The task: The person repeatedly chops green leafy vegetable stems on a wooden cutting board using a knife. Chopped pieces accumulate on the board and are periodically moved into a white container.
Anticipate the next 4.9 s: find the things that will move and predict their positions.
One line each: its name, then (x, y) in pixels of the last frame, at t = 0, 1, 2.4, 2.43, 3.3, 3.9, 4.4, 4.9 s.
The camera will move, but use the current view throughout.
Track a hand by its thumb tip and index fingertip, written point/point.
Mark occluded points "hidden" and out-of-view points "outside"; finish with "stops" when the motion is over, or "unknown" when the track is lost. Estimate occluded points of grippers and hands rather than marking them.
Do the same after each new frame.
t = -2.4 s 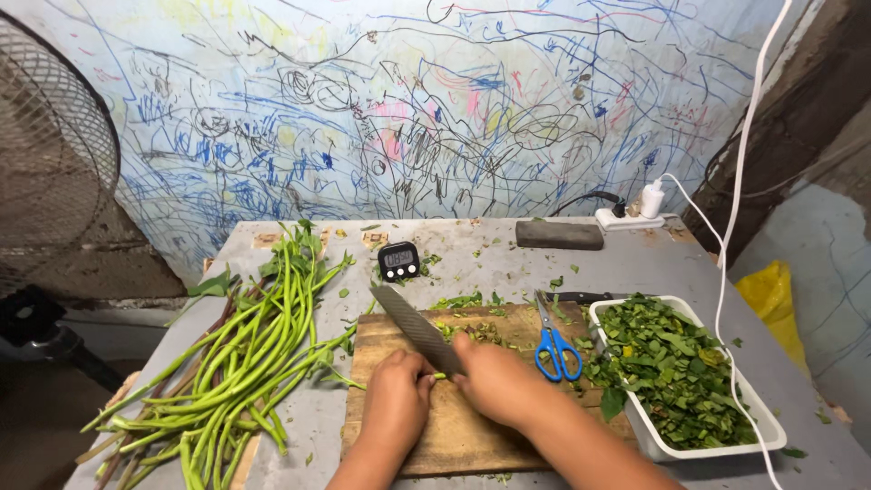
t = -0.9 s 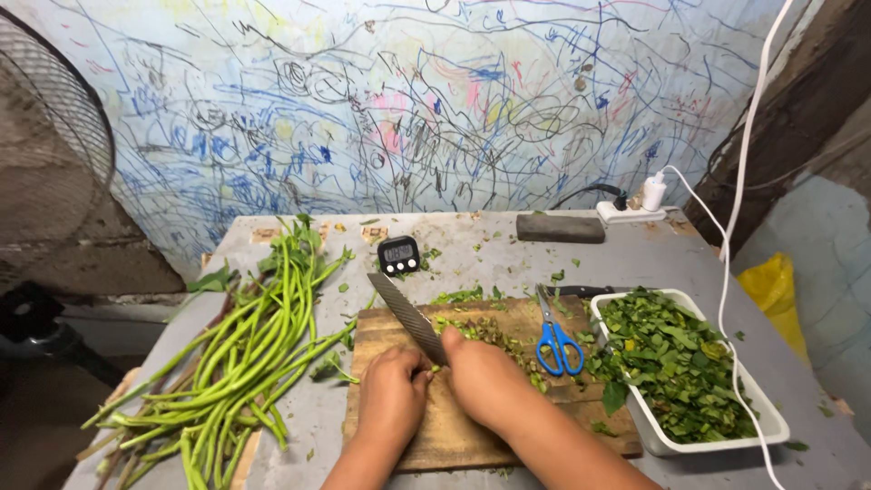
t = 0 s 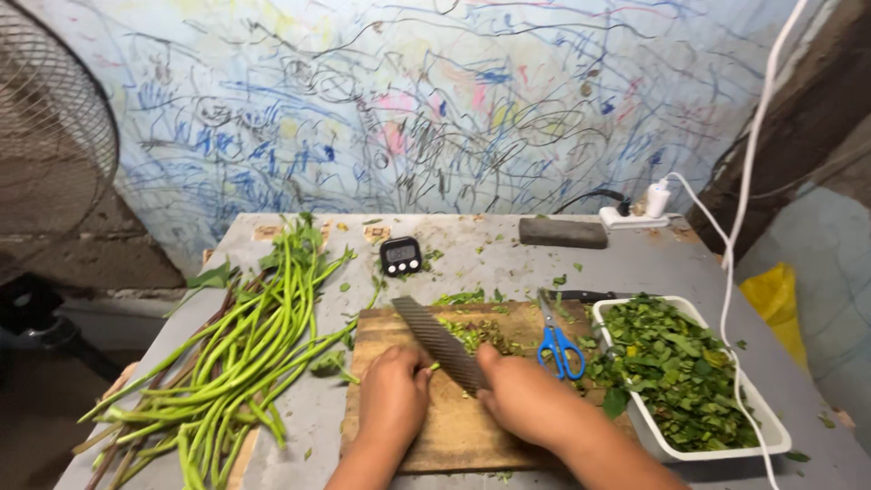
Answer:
kitchen knife with patterned blade: (449, 354) (416, 330) (437, 353) (434, 351) (410, 329) (400, 327) (421, 342) (425, 345)
right hand: (484, 393)/(491, 370) (445, 370)/(457, 353) (471, 392)/(479, 370) (465, 387)/(473, 366) (439, 366)/(447, 348) (434, 364)/(444, 350) (453, 377)/(462, 361) (457, 380)/(463, 361)

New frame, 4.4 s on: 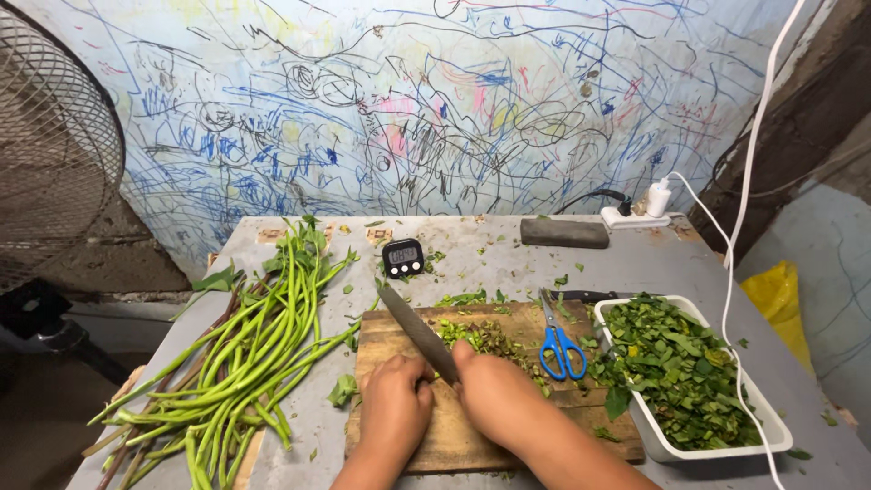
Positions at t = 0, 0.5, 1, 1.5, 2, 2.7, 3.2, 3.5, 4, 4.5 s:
kitchen knife with patterned blade: (429, 344) (432, 348) (448, 366) (445, 358) (427, 345) (440, 355) (423, 341) (438, 352) (445, 363) (419, 340)
right hand: (460, 381)/(469, 365) (464, 383)/(470, 365) (483, 407)/(491, 384) (478, 400)/(490, 381) (458, 384)/(467, 365) (471, 397)/(484, 376) (451, 382)/(462, 362) (466, 392)/(476, 370) (478, 406)/(489, 384) (449, 373)/(460, 366)

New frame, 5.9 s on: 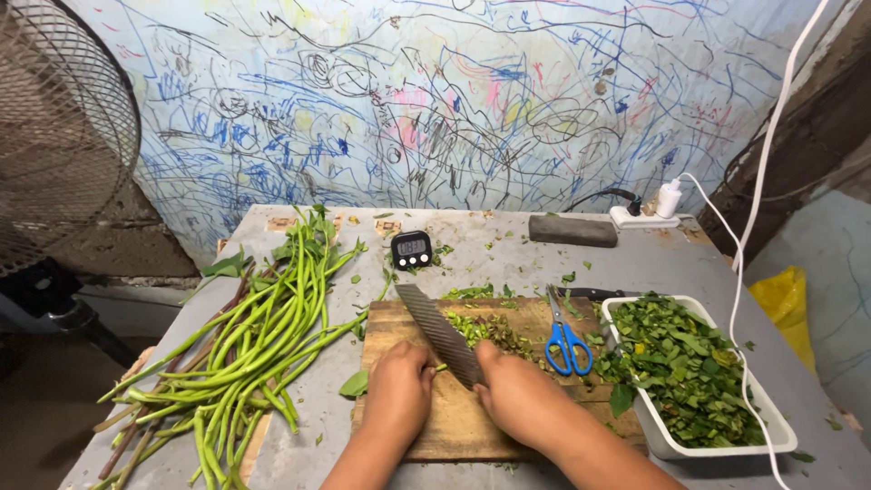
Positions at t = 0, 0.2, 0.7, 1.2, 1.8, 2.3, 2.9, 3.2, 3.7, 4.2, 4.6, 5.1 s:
kitchen knife with patterned blade: (448, 344) (430, 329) (444, 345) (444, 344) (444, 342) (426, 327) (424, 323) (445, 343) (441, 341) (441, 335) (422, 322) (429, 333)
green leafy stem: (367, 382) (367, 381) (364, 381) (365, 379) (364, 379) (364, 380) (366, 379) (364, 380) (360, 379) (428, 368) (439, 365) (429, 364)
right hand: (477, 387)/(489, 366) (459, 372)/(469, 354) (475, 387)/(486, 366) (473, 385)/(482, 364) (473, 383)/(484, 363) (453, 366)/(463, 347) (452, 362)/(463, 347) (471, 384)/(485, 364) (468, 385)/(480, 362) (465, 375)/(478, 356) (453, 355)/(462, 344) (457, 368)/(468, 352)

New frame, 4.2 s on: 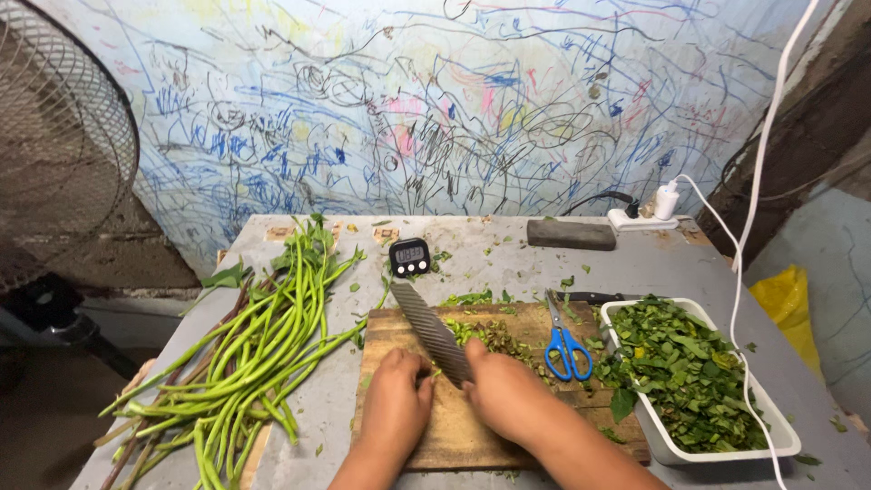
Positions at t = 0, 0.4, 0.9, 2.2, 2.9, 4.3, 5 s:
kitchen knife with patterned blade: (441, 343) (422, 329) (430, 341) (420, 328) (415, 330) (455, 334) (445, 377)
green leafy stem: (429, 376) (439, 373) (430, 372) (434, 373) (430, 374) (430, 367) (438, 392)
left hand: (430, 380)/(426, 373) (432, 383)/(430, 377) (429, 380)/(423, 374) (429, 380)/(426, 376) (424, 376)/(416, 366) (424, 380)/(418, 372) (436, 395)/(429, 390)
right hand: (466, 383)/(479, 363) (454, 363)/(463, 351) (457, 376)/(469, 359) (450, 348)/(458, 351) (449, 354)/(455, 350) (476, 364)/(487, 354) (484, 416)/(481, 390)

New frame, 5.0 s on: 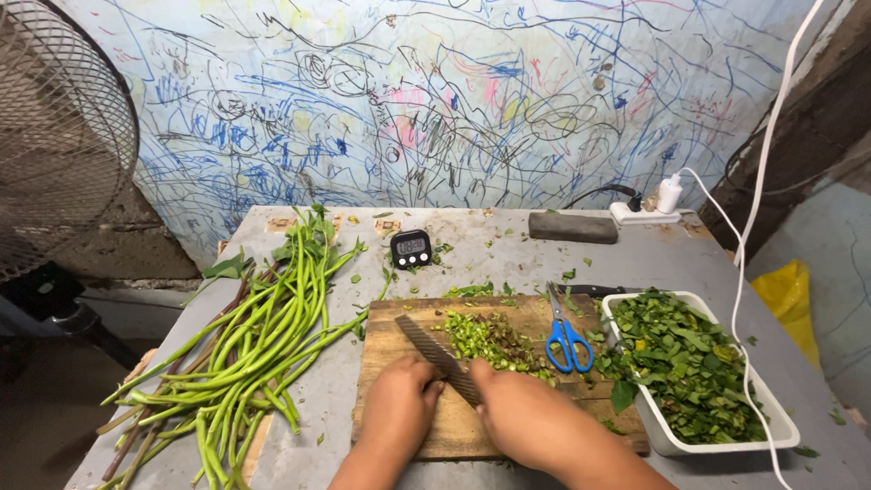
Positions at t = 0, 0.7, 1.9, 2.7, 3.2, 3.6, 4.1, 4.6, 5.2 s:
kitchen knife with patterned blade: (448, 367) (471, 355) (452, 351) (459, 349) (520, 303) (475, 350) (461, 344) (447, 324) (455, 341)
green leafy stem: (441, 382) (456, 364) (454, 368) (459, 372) (464, 358) (460, 366) (460, 370) (456, 377) (463, 379)
left hand: (439, 385)/(432, 381) (460, 371)/(448, 364) (454, 377)/(447, 370) (456, 377)/(449, 369) (447, 350)/(455, 331) (441, 370)/(447, 359) (438, 388)/(448, 373) (441, 396)/(450, 381) (440, 401)/(454, 381)
right hand: (486, 406)/(483, 380) (500, 394)/(508, 370) (482, 390)/(489, 366) (483, 392)/(495, 369) (539, 349)/(551, 320) (502, 394)/(510, 365) (488, 392)/(500, 368) (467, 361)/(477, 347) (480, 384)/(492, 359)

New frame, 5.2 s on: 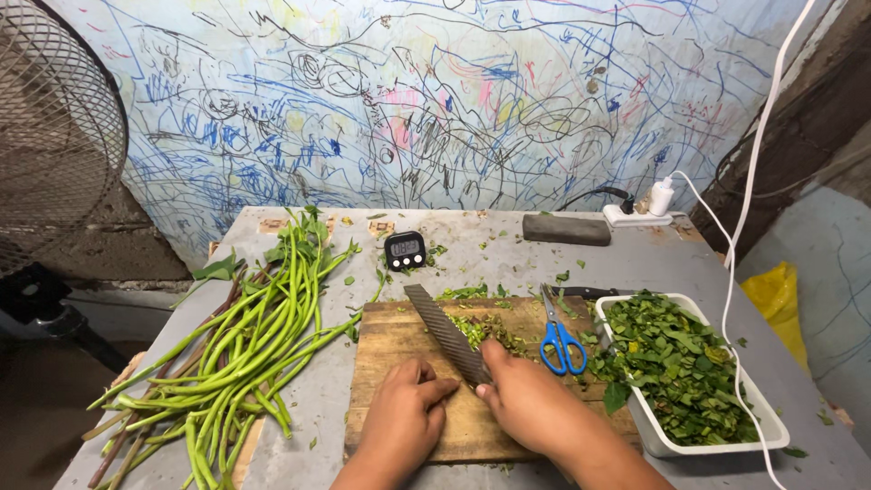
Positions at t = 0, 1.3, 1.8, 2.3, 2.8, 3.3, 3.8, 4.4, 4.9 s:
kitchen knife with patterned blade: (455, 344) (447, 336) (447, 357) (444, 353) (498, 317) (500, 334) (472, 364) (486, 362) (488, 362)
long curved green stem: (316, 342) (316, 342) (316, 342) (316, 342) (316, 342) (316, 342) (324, 344) (376, 363) (364, 382)
left hand: (438, 405)/(453, 385) (443, 407)/(448, 395) (445, 408)/(447, 397) (446, 408)/(445, 397) (458, 406)/(464, 383) (432, 354)/(419, 347) (308, 350)/(316, 342) (350, 338)/(345, 313) (471, 428)/(477, 409)
right hand: (479, 388)/(490, 363) (469, 375)/(480, 358) (471, 398)/(485, 375) (468, 395)/(480, 372) (518, 361)/(528, 338) (520, 378)/(531, 350) (500, 409)/(513, 388) (512, 402)/(521, 378) (517, 407)/(528, 382)

